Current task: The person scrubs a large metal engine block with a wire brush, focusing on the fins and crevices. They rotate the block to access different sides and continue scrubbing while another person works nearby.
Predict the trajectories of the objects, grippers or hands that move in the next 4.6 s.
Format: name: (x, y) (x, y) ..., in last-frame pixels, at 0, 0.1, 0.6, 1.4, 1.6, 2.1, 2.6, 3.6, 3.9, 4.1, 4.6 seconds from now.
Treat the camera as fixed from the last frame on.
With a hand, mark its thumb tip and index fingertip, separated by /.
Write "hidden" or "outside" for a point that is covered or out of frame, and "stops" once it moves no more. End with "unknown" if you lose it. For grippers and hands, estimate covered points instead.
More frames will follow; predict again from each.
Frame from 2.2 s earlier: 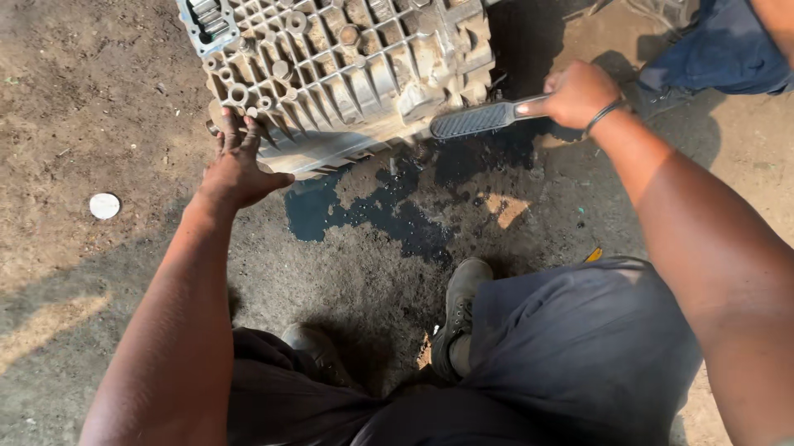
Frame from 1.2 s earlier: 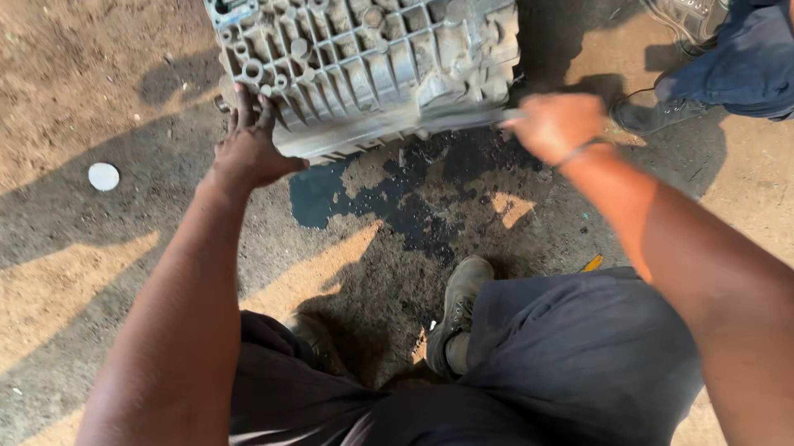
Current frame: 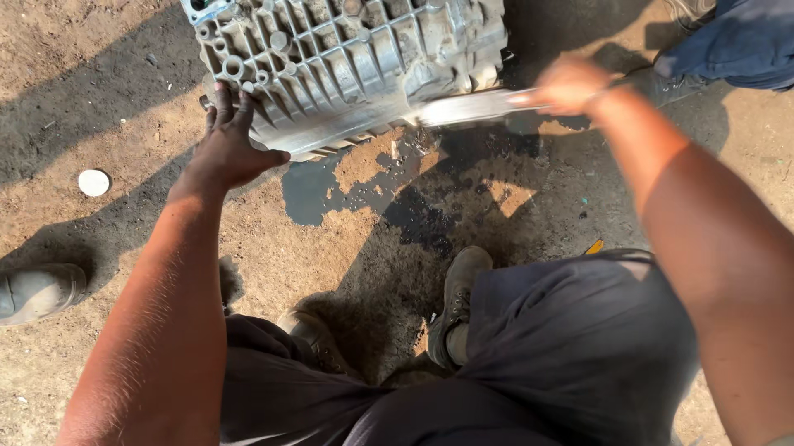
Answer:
grey wire brush: (486, 104) (506, 100) (498, 103) (512, 101) (447, 115) (472, 108) (471, 108) (502, 105) (441, 115) (508, 109) (494, 101)
ribbed metal engine block: (350, 57) (347, 53) (348, 46) (337, 44) (333, 32) (336, 41) (340, 31) (341, 47) (338, 45) (334, 55) (339, 23)
left hand: (291, 161)/(243, 84) (290, 162)/(243, 84) (286, 160)/(234, 84) (278, 151)/(233, 79) (282, 152)/(238, 77) (284, 152)/(237, 78) (275, 155)/(228, 82) (273, 150)/(232, 81) (274, 151)/(225, 79) (272, 157)/(222, 81) (277, 159)/(231, 78)
right hand: (512, 105)/(542, 115) (528, 102)/(555, 113) (522, 105)/(552, 117) (528, 102)/(555, 113) (481, 114)/(510, 122) (506, 105)/(532, 120) (497, 107)/(531, 118) (513, 105)/(543, 117) (474, 113)/(505, 129) (524, 104)/(548, 119) (517, 102)/(540, 108)

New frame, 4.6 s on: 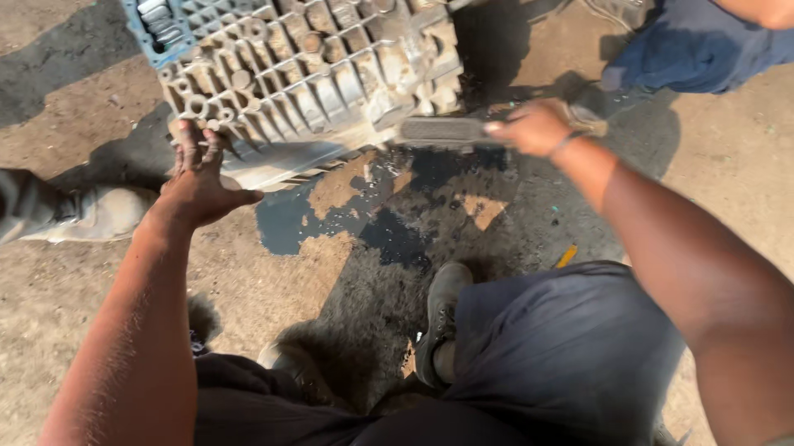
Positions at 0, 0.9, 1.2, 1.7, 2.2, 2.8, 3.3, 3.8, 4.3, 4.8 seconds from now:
grey wire brush: (462, 130) (453, 130) (414, 137) (424, 136) (416, 143) (455, 133) (482, 130) (463, 122) (467, 135) (447, 141)
ribbed metal engine block: (310, 74) (306, 70) (305, 79) (306, 87) (299, 92) (295, 83) (284, 65) (294, 75) (290, 82) (293, 95)
left hand: (261, 202)/(213, 132) (258, 195)/(214, 130) (259, 196)/(217, 131) (259, 197)/(217, 133) (258, 202)/(216, 138) (261, 201)/(216, 136) (263, 203)/(214, 138) (264, 203)/(219, 137) (262, 200)/(218, 136) (243, 190)/(200, 126)
right hand: (482, 130)/(505, 133) (467, 127)/(494, 122) (441, 135)/(472, 132) (445, 135)/(477, 131) (441, 134)/(477, 132) (466, 126)/(502, 128) (487, 124)/(523, 117) (483, 114)/(511, 106) (482, 125)/(517, 132) (472, 130)/(500, 127)

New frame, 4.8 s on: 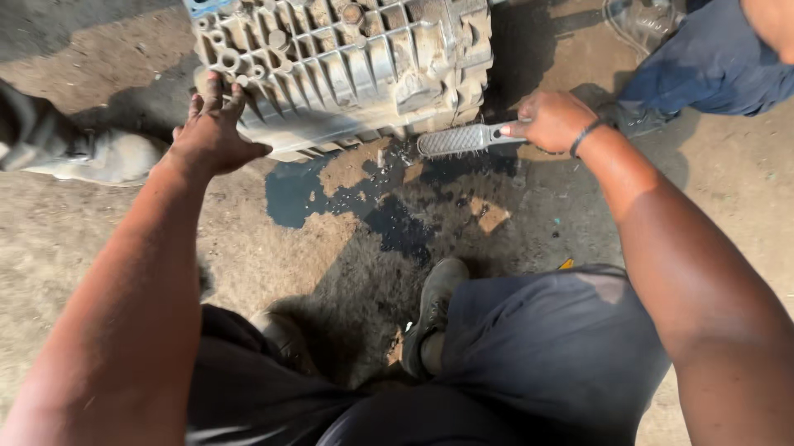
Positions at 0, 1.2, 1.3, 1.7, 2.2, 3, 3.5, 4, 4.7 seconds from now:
grey wire brush: (478, 138) (451, 200) (459, 198) (428, 186) (423, 174) (559, 99) (413, 160) (410, 153) (440, 143)
ribbed metal engine block: (342, 62) (397, 99) (397, 99) (397, 99) (397, 99) (404, 30) (378, 40) (381, 39) (380, 28)
left hand: (271, 152)/(240, 83) (116, 268)/(79, 265) (110, 274)/(77, 275) (124, 291)/(103, 302) (124, 290)/(105, 311) (349, 66)/(330, 6) (346, 162)/(321, 73) (337, 156)/(322, 73) (331, 152)/(320, 66)
right hand: (505, 130)/(532, 132) (473, 188)/(497, 186) (484, 187)/(506, 187) (460, 178)/(478, 180) (453, 171)/(471, 164) (506, 114)/(503, 122) (385, 164)/(380, 168) (387, 153)/(380, 157) (402, 150)/(401, 155)

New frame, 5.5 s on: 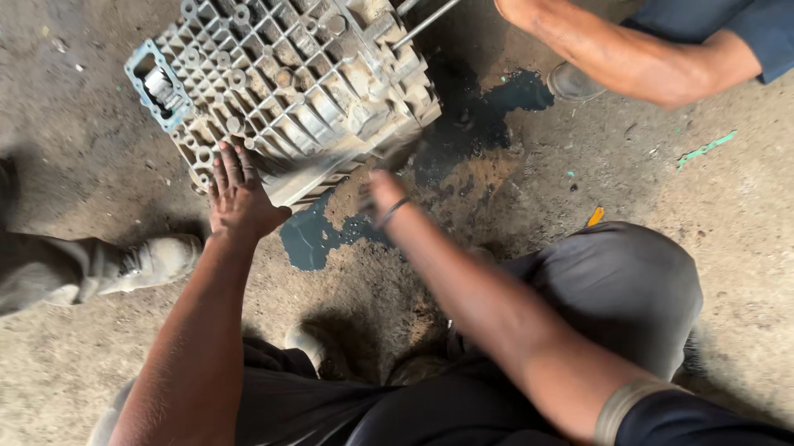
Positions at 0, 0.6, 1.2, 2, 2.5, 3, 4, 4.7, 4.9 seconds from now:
grey wire brush: (392, 161) (378, 163) (408, 150) (430, 143) (414, 148) (410, 152) (438, 123) (403, 155) (434, 128)
right hand: (359, 181)/(357, 185) (361, 164)/(364, 166) (387, 165)/(389, 161) (401, 165)/(399, 174) (390, 171)/(390, 179) (381, 176)/(380, 179) (394, 157)/(396, 166) (373, 171)/(372, 177) (397, 148)/(394, 155)

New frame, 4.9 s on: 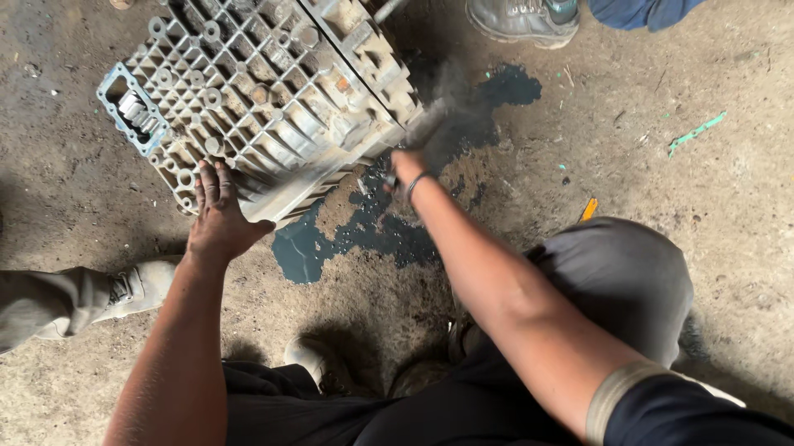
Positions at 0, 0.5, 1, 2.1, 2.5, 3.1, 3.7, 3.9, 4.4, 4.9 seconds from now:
grey wire brush: (416, 136) (384, 169) (387, 173) (374, 174) (375, 170) (376, 169) (369, 166) (392, 164) (390, 161) (369, 169)
right hand: (381, 158)/(378, 165) (356, 184)/(352, 188) (358, 185)/(369, 188) (356, 185)/(362, 188) (366, 183)/(373, 185) (359, 175)/(367, 179) (359, 166)/(363, 172) (377, 166)/(384, 170) (372, 171)/(380, 176) (355, 177)/(360, 180)

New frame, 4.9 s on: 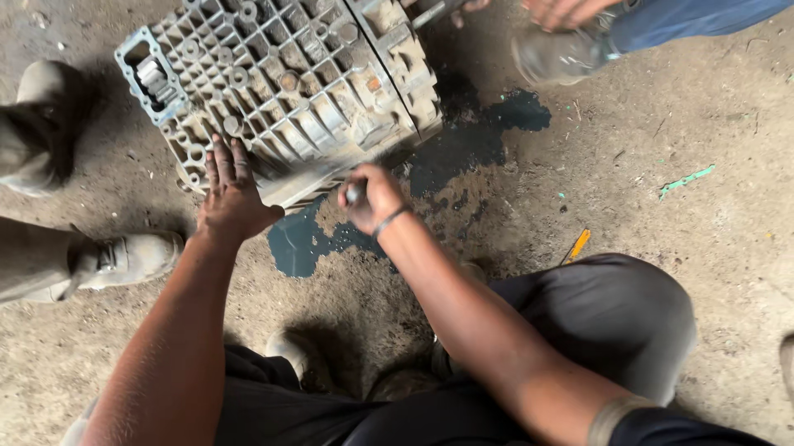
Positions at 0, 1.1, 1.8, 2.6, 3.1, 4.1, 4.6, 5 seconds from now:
grey wire brush: (378, 167) (403, 165) (368, 177) (355, 189) (363, 187) (386, 176) (382, 181) (374, 184)
ribbed metal engine block: (285, 94) (282, 101) (280, 101) (279, 106) stops
left hand: (282, 218)/(232, 142) (281, 218)/(227, 143) (286, 217)/(226, 142) (285, 217)/(226, 142) (287, 216)/(228, 144) (263, 212)/(226, 143) stops
right hand: (363, 173)/(368, 177) (379, 169)/(388, 171) (357, 186)/(363, 188) (339, 196)/(351, 201) (342, 205)/(351, 209) (368, 187)/(372, 191) (369, 193)/(383, 195) (365, 196)/(369, 199)

